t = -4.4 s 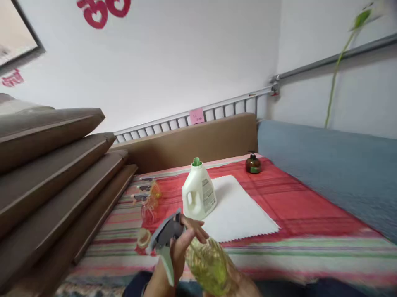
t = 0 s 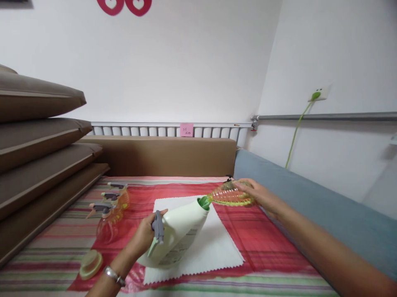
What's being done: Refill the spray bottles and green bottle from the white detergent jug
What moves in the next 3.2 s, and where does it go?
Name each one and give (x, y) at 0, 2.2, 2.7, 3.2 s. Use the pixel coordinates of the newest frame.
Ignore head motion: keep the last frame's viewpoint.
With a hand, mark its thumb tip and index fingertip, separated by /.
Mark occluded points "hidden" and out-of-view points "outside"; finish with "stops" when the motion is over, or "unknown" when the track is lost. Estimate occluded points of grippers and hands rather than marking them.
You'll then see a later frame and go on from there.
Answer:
white detergent jug: (176, 234) (177, 197) stops
yellow ribbed spray bottle: (231, 196) hidden hidden (200, 273)
gray and green trigger spray head: (158, 229) (160, 199) (147, 204) (128, 218)
left hand: (164, 227)/(167, 213) (169, 196)/(163, 188) (160, 196)/(155, 190) (148, 205)/(151, 195)

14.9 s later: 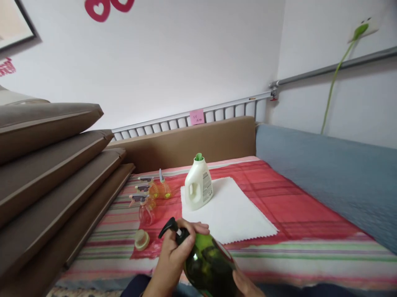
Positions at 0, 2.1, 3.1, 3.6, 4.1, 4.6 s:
white detergent jug: (198, 184) (198, 184) (198, 184) (200, 185) (203, 213) (211, 213)
dark green bottle: (210, 266) hidden hidden hidden (284, 207) (256, 176)
black pump head: (173, 229) (182, 221) (180, 184) (186, 183) (180, 210) (194, 212)
left hand: (195, 232)/(196, 237) (196, 235)/(191, 218) (188, 185)/(187, 185) (191, 186)/(189, 185) (188, 212)/(185, 206) (195, 218)/(196, 201)

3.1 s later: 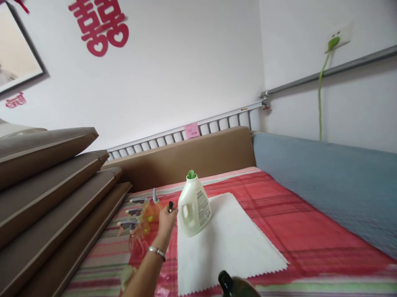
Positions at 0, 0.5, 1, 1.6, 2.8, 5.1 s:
white detergent jug: (194, 206) (195, 206) (195, 243) (203, 244) (202, 246) (190, 202)
dark green bottle: hidden hidden (270, 238) (230, 200) (214, 190) hidden
black pump head: (171, 207) (179, 204) (170, 240) (184, 244) (185, 244) (176, 206)
left hand: (179, 209)/(178, 209) (184, 208)/(182, 207) (178, 243)/(175, 235) (185, 251)/(187, 229) (185, 252)/(187, 229) (185, 206)/(181, 206)

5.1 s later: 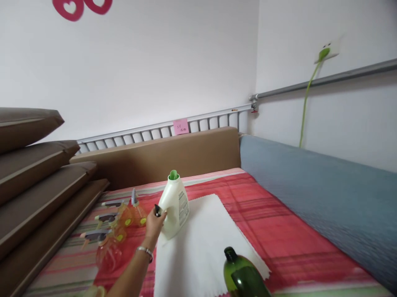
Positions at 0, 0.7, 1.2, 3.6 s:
black pump head: (158, 211) (177, 276) outside (138, 274)
left hand: (167, 212)/(163, 211) (193, 284)/(191, 269) outside (140, 278)/outside

